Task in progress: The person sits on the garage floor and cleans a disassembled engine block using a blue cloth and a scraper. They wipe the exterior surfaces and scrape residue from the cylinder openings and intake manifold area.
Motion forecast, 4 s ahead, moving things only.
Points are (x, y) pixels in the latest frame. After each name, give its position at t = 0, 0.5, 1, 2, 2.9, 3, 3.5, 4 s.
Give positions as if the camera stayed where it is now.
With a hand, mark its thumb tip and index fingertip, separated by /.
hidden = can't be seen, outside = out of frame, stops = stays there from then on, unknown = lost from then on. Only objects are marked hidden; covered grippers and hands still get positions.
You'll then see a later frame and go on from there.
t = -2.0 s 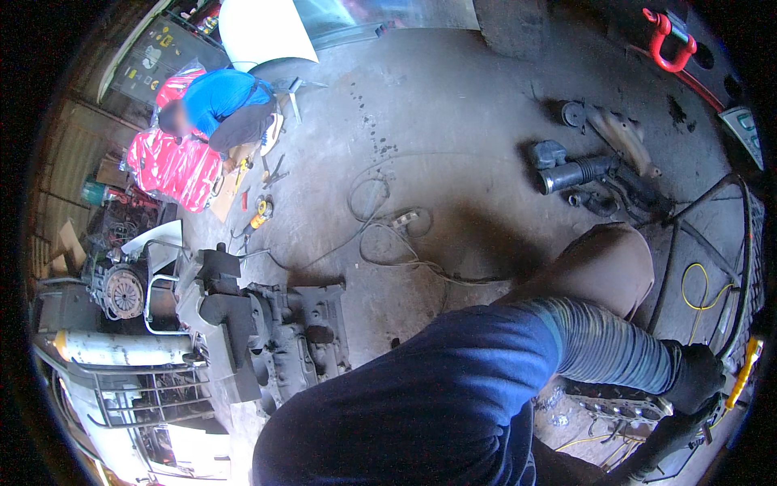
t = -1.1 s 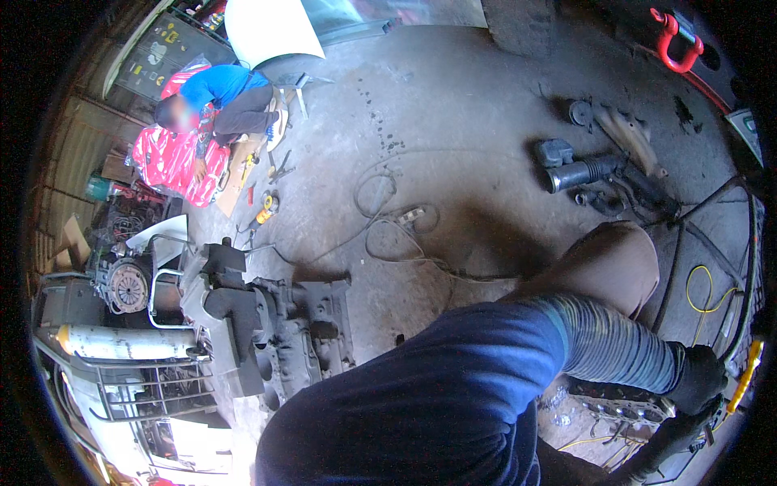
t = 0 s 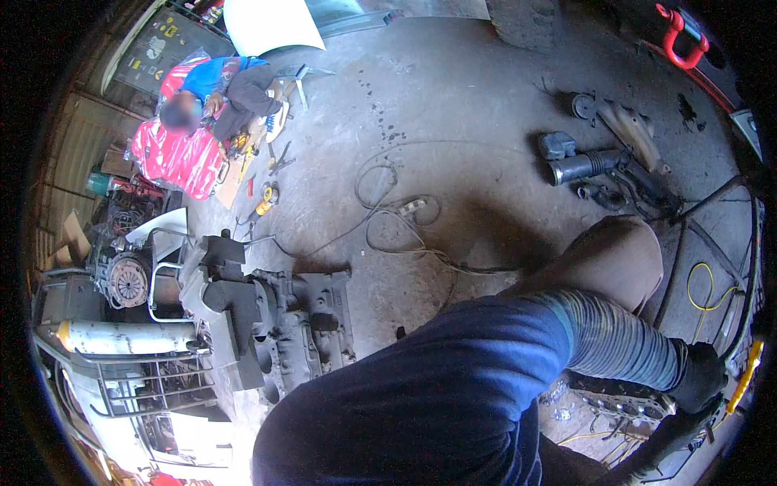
blue cloth: hidden hidden hidden hidden (707, 388) (709, 358) (675, 391) (647, 392)
dark hollow metal rod: (710, 433) (710, 433) (711, 431) (710, 429) (695, 435) (693, 431) (703, 431) (682, 439)
left hand: (700, 404)/(697, 389) (700, 405)/(700, 388) (699, 405)/(698, 389) (696, 401)/(697, 385) (713, 383)/(726, 373) (718, 352)/(723, 344) (687, 407)/(695, 394) (670, 408)/(678, 397)
right hand: (699, 408)/(700, 401) (699, 409)/(706, 398) (696, 413)/(711, 401) (694, 401)/(708, 389) (707, 419)/(710, 392) (708, 421)/(712, 392) (712, 426)/(718, 402) (686, 437)/(709, 422)

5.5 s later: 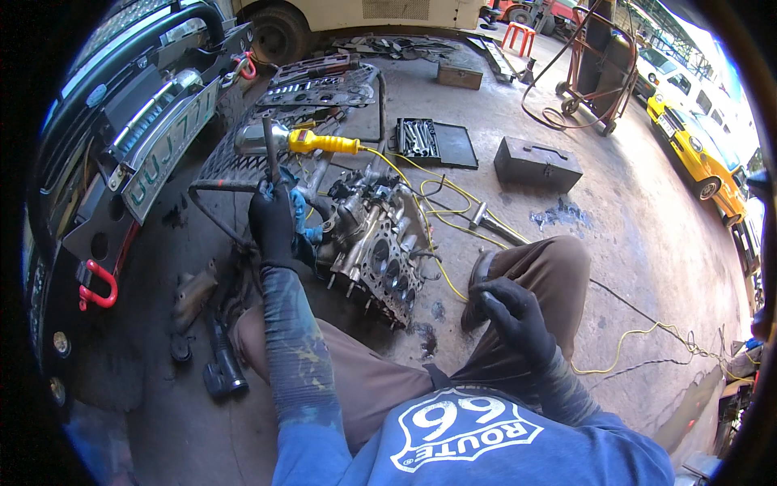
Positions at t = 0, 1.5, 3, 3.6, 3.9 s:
blue cloth: (301, 219) (266, 215) hidden hidden hidden
left hand: (280, 180)/(277, 184) (258, 182)/(248, 183) (229, 218)/(215, 219) (194, 257)/(189, 258) (212, 234)/(199, 236)
right hand: (484, 303)/(476, 295) (470, 289)/(461, 280) (407, 146)/(406, 143) (407, 144)/(406, 141) (410, 139)/(413, 131)

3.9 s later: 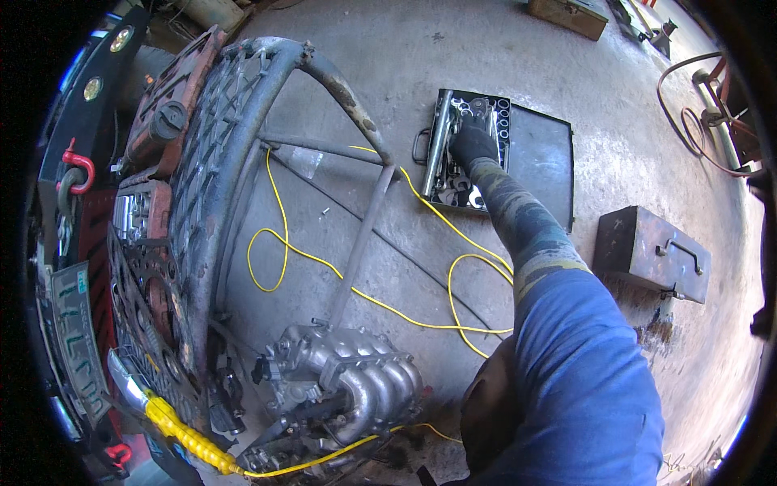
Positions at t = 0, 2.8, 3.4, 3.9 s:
blue cloth: hidden (196, 433) (165, 383) outside
left hand: (161, 435)/(154, 425) (159, 406)/(146, 390) (174, 392)/(173, 384) outside

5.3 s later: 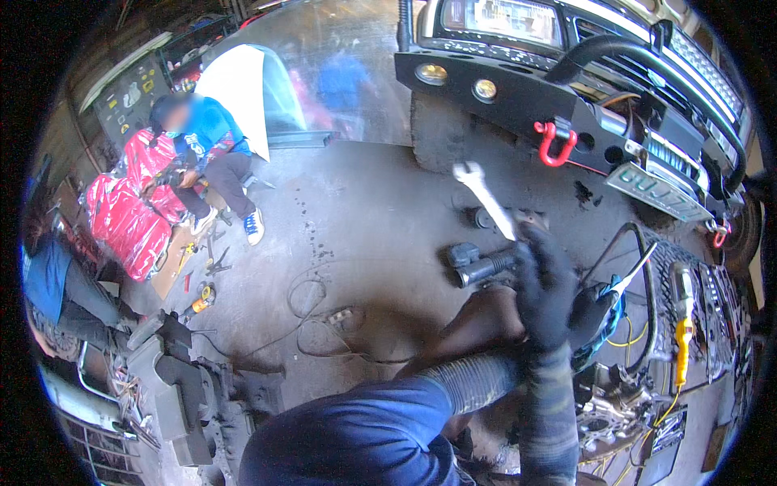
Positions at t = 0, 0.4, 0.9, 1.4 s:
blue cloth: (601, 326) (601, 321) (594, 333) (518, 310)
dark hollow metal rod: (633, 271) (642, 293) (642, 309) hidden
silver open-end wrench: (489, 203) (662, 277) (621, 280) (508, 225)
left hand: (607, 289)/(616, 284) (613, 309)/(626, 302) (628, 310)/(630, 323) (505, 257)/(519, 262)
right hand: (522, 252)/(527, 231) (649, 330)/(659, 315) (632, 344)/(654, 327) (668, 374)/(673, 371)

